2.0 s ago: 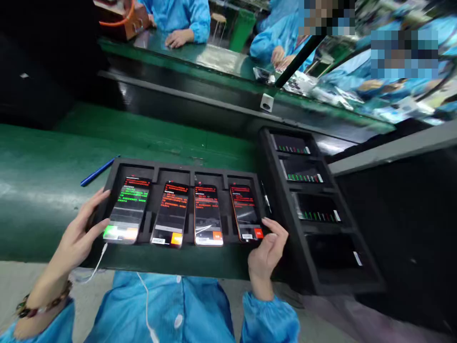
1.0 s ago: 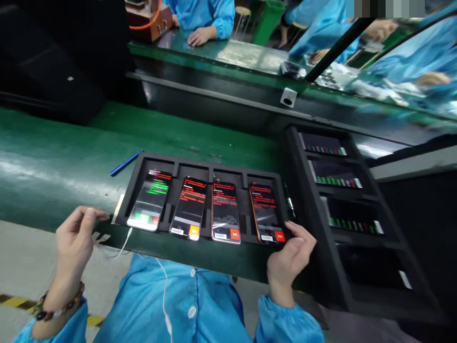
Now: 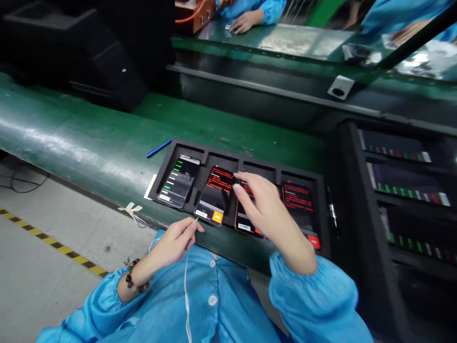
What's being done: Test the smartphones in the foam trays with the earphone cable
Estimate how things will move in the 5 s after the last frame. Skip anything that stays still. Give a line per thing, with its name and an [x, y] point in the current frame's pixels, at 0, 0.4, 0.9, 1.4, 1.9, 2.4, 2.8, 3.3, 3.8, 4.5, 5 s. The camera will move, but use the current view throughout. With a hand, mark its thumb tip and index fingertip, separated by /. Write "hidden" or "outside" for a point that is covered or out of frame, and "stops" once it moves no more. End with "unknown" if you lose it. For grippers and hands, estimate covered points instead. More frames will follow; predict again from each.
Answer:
white earphone cable: [186, 276] [186, 271] [178, 272] [194, 262] [194, 262] [194, 262] [195, 265] [189, 265] [194, 264] [198, 265] [209, 269]
left hand: [199, 221]/[200, 234] [204, 218]/[207, 231] [200, 222]/[195, 230] [209, 223]/[213, 205] [192, 215]/[188, 219] [194, 215]/[189, 221] [197, 221]/[197, 215] [197, 224]/[198, 218] [197, 223]/[203, 212] [202, 221]/[191, 223] [211, 218]/[198, 235]
right hand: [236, 188]/[232, 178] [215, 170]/[213, 171] [227, 177]/[220, 171] [327, 263]/[313, 254] [344, 255]/[326, 241] [345, 253]/[327, 233] [346, 250]/[327, 230] [349, 247]/[326, 227] [351, 250]/[327, 230] [351, 248]/[327, 231] [289, 207]/[275, 196]

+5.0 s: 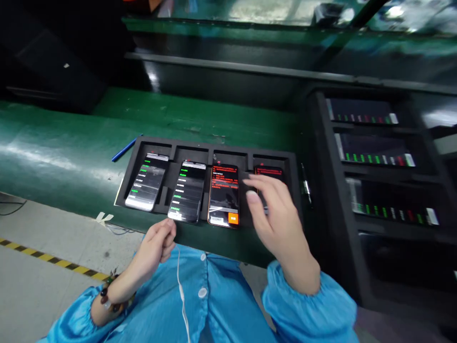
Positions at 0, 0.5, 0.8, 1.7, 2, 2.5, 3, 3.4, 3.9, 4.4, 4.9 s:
white earphone cable: [178, 272] [190, 280] [187, 281] [186, 273] [185, 274] [185, 273] [185, 271] [186, 268] [181, 265] stops
left hand: [177, 218]/[171, 236] [221, 229]/[220, 239] [222, 226]/[221, 235] [223, 231]/[226, 242] [218, 227]/[227, 242] [218, 227]/[225, 242] [218, 226]/[225, 243] [218, 227]/[224, 242] [213, 228]/[225, 243] [214, 228]/[222, 242] [213, 228]/[221, 241]
right hand: [250, 196]/[241, 185] [215, 167]/[215, 163] [215, 164]/[216, 165] [242, 226]/[226, 210] [238, 228]/[222, 210] [239, 226]/[223, 212] [235, 232]/[224, 222] [230, 231]/[218, 222] [224, 232]/[214, 222] stops

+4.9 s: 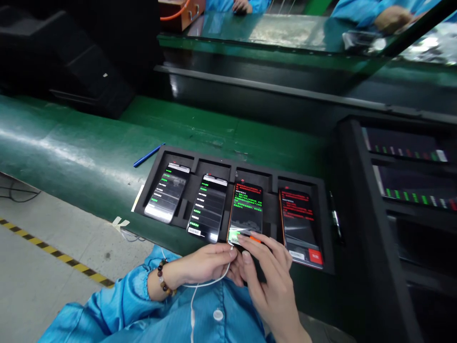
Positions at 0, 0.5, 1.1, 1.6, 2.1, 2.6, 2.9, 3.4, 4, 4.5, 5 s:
white earphone cable: [196, 287] [199, 286] [219, 315] [252, 327] [255, 335] [241, 309] [242, 307] [242, 306] [235, 309] stops
left hand: [236, 253]/[240, 267] [239, 251]/[244, 267] [289, 279]/[268, 298] [321, 283]/[305, 295] [326, 279]/[312, 284] [322, 285]/[313, 297] [324, 287]/[315, 299] [324, 288]/[315, 300] [325, 289]/[319, 302] [326, 289]/[318, 303] [324, 290]/[313, 315]
right hand: [246, 255]/[236, 243] [252, 253]/[238, 237] [324, 193]/[298, 185] [337, 199]/[306, 199] [333, 200]/[313, 203] [316, 245]/[334, 219] [314, 251]/[333, 225] [328, 244]/[331, 221] [322, 244]/[333, 222] [319, 244]/[331, 221] [297, 253]/[330, 225]

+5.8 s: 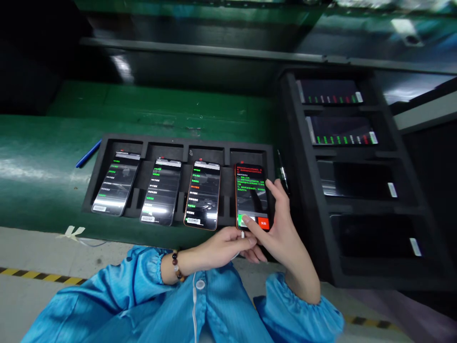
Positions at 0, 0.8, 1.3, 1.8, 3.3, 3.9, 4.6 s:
left hand: [264, 240]/[263, 263] [262, 240]/[263, 260] [258, 240]/[256, 254] [258, 238]/[256, 254] [258, 235]/[257, 256] [255, 249]/[262, 259] [201, 291]/[194, 283]
right hand: [243, 215]/[266, 181] [243, 215]/[265, 182] [245, 213]/[265, 182] [245, 214]/[263, 182] [245, 213]/[261, 183] [244, 212]/[261, 182] [283, 200]/[270, 181]

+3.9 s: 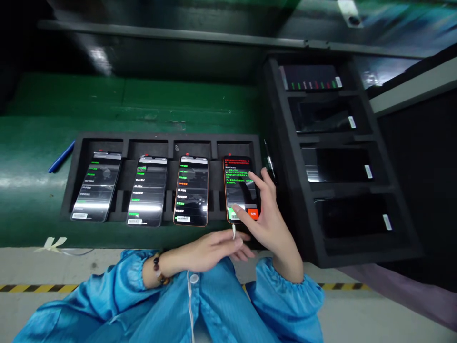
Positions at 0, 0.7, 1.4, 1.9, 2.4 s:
white earphone cable: [189, 274] [193, 281] [248, 276] [250, 261] [252, 247]
left hand: [245, 241]/[253, 248] [193, 291]/[187, 282] outside unknown
right hand: [234, 205]/[249, 174] [270, 190]/[257, 171] [281, 190]/[257, 173] stops

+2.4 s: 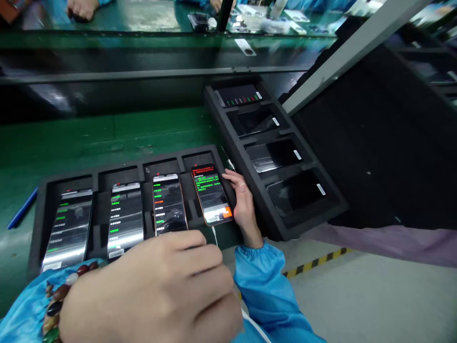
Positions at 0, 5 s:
right hand: [241, 186]/[223, 178] [225, 219]/[213, 207]

